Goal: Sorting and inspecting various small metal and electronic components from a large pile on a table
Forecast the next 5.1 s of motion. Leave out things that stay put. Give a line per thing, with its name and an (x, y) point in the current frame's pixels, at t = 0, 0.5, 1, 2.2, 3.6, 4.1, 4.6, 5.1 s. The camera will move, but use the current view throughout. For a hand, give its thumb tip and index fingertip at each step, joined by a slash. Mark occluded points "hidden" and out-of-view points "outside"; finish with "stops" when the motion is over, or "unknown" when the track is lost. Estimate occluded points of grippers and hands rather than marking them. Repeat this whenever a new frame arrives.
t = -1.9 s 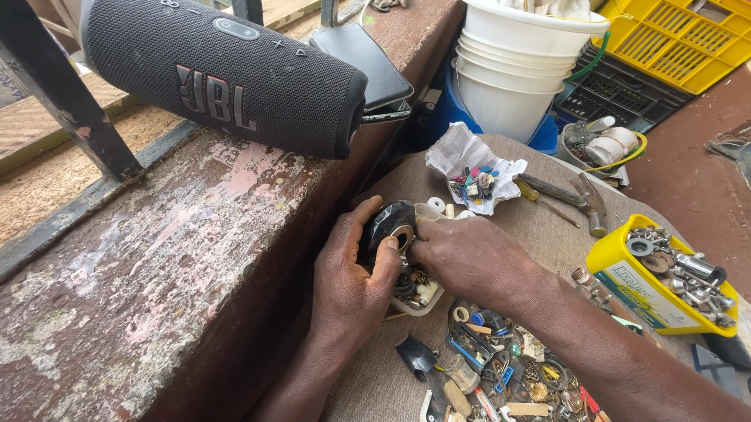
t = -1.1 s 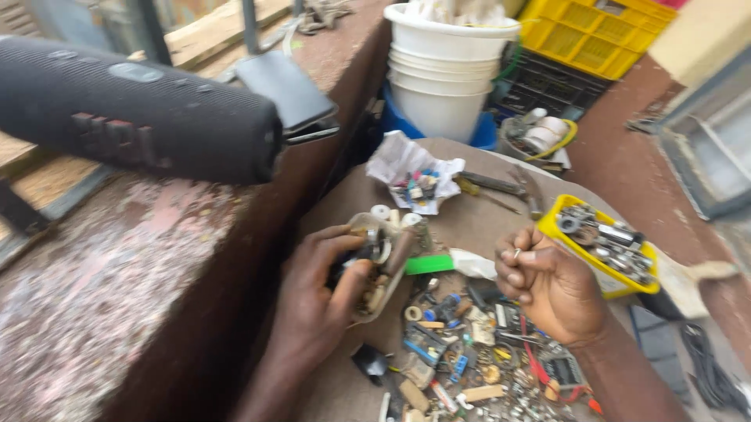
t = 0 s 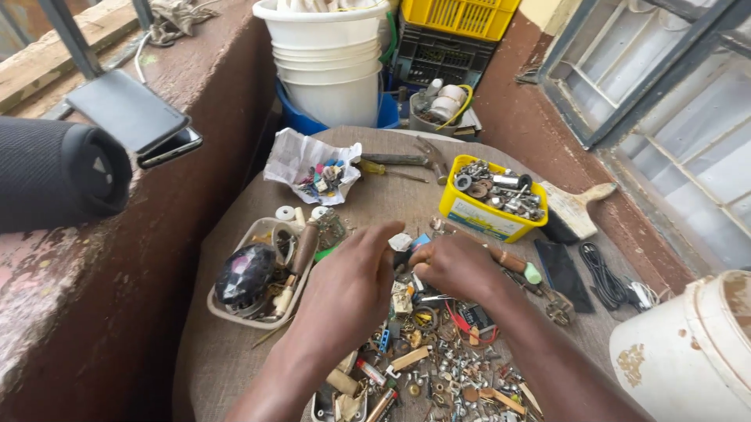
left hand: (389, 255)/(400, 228) (406, 237)/(422, 222) (388, 218)/(405, 192) (454, 320)/(458, 322) (439, 350)/(438, 333) (447, 339)/(450, 328) (475, 337)/(477, 334) (430, 290)/(426, 288)
right hand: (424, 267)/(410, 268) (414, 266)/(417, 272) (415, 263)/(413, 266) (463, 356)/(451, 356) (476, 344)/(464, 345) (482, 338)/(471, 336) (491, 324)/(482, 319) (470, 333)/(458, 336)

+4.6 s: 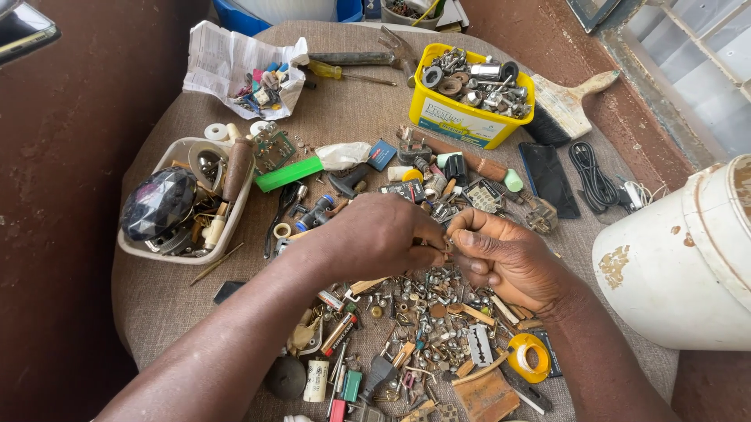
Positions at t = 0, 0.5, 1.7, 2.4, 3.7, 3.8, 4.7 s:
handful of small screws and bolts: (449, 243) hidden hidden (452, 230) (465, 245) (470, 245) hidden
left hand: (437, 252)/(442, 249) (388, 205)/(386, 203) (420, 228)/(420, 234) (445, 211)/(457, 217) (426, 241)/(427, 244) (425, 233)/(428, 236) (418, 214)/(421, 219)
right hand: (461, 237)/(452, 233) (434, 249)/(423, 252) (442, 225)/(428, 232) (460, 205)/(432, 240) (476, 239)/(464, 246) (478, 230)/(463, 232) (431, 265)/(418, 267)

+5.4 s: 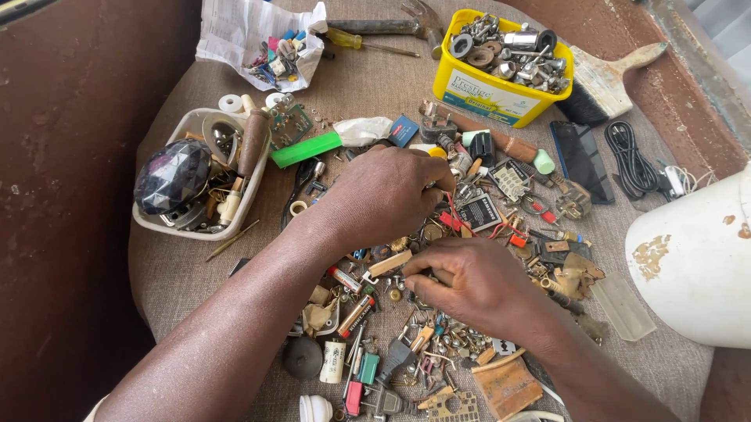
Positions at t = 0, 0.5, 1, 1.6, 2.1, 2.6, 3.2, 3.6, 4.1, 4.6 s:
right hand: (414, 277)/(406, 273) (460, 258)/(429, 250) (397, 292)/(389, 272) (456, 244)/(442, 237) (396, 282)/(385, 272) (414, 274)/(397, 268) (449, 249)/(429, 245) (478, 234)/(455, 243) (445, 278)/(433, 271) (473, 239)/(457, 245)

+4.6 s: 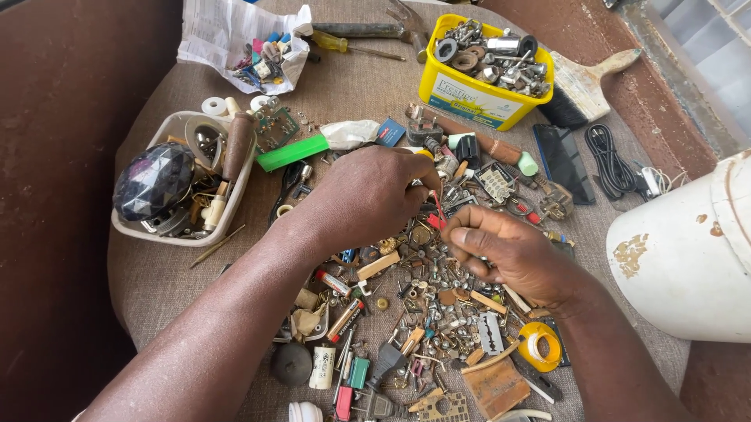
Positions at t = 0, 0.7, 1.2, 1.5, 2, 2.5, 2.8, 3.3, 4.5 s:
handful of small screws and bolts: hidden (472, 250) (471, 261) (470, 267) hidden hidden hidden (480, 257) (563, 98)
left hand: (424, 188)/(429, 190) (423, 191)/(427, 193) (426, 192)/(429, 194) (424, 192)/(427, 195) (430, 202)/(435, 203) (431, 207)/(438, 209) (434, 209)/(438, 211) (432, 208)/(437, 210) (430, 199)/(442, 205)
right hand: (460, 241)/(445, 246) (475, 237)/(453, 236) (431, 293)/(417, 292) (441, 287)/(423, 288) (466, 258)/(451, 249) (467, 253)/(450, 268) (450, 281)/(437, 279) (480, 243)/(457, 244) (548, 66)/(540, 73)

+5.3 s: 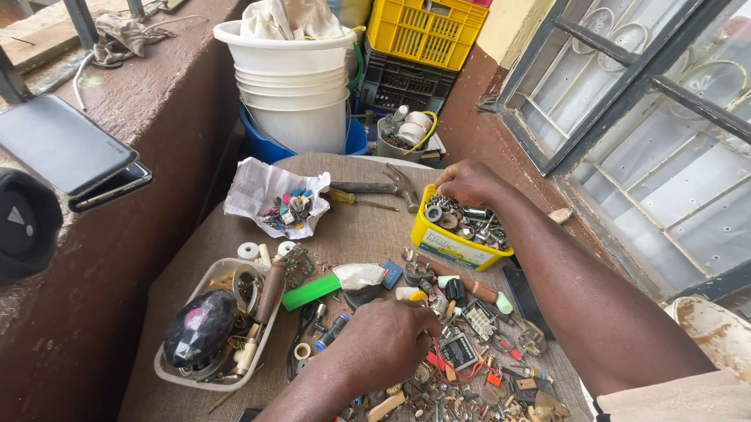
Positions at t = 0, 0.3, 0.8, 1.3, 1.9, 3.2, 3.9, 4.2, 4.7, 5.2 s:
left hand: (420, 334)/(434, 338) (421, 337)/(430, 339) (418, 333)/(433, 337) (438, 375)/(444, 375) (445, 384)/(447, 387) (443, 376)/(431, 377) (451, 366)/(447, 365) (450, 359)/(447, 360) (423, 322)/(430, 321) (423, 312)/(432, 318)
right hand: (437, 190)/(433, 192) (440, 182)/(429, 185) (443, 178)/(432, 170) (498, 378)/(482, 377) (482, 376)/(479, 381) (467, 383)/(458, 379) (490, 361)/(478, 352) (478, 355)/(468, 359) (439, 392)/(430, 384) (432, 391)/(420, 387)

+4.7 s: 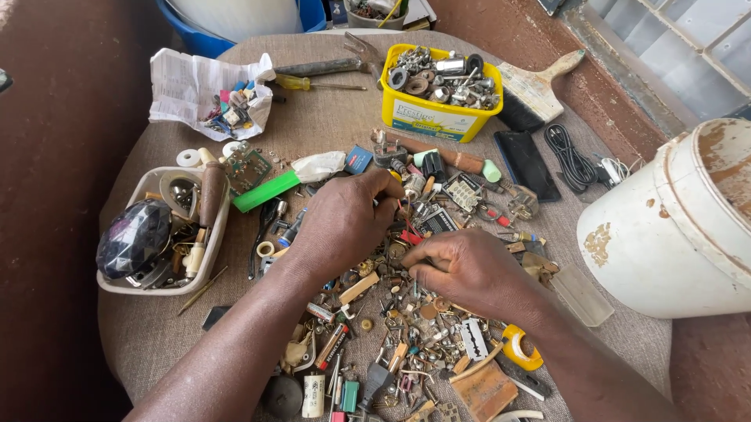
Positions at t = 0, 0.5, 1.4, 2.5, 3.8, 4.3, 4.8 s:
left hand: (389, 200)/(397, 199) (384, 189)/(397, 194) (388, 204)/(410, 207) (390, 218)/(415, 211) (388, 217)/(416, 208) (388, 218)/(418, 211) (387, 213)/(416, 205)
right hand: (413, 267)/(404, 261) (406, 268)/(396, 266) (477, 216)/(464, 218) (464, 268)/(454, 263) (451, 287)/(445, 282) (483, 253)/(467, 258) (436, 275)/(426, 271)

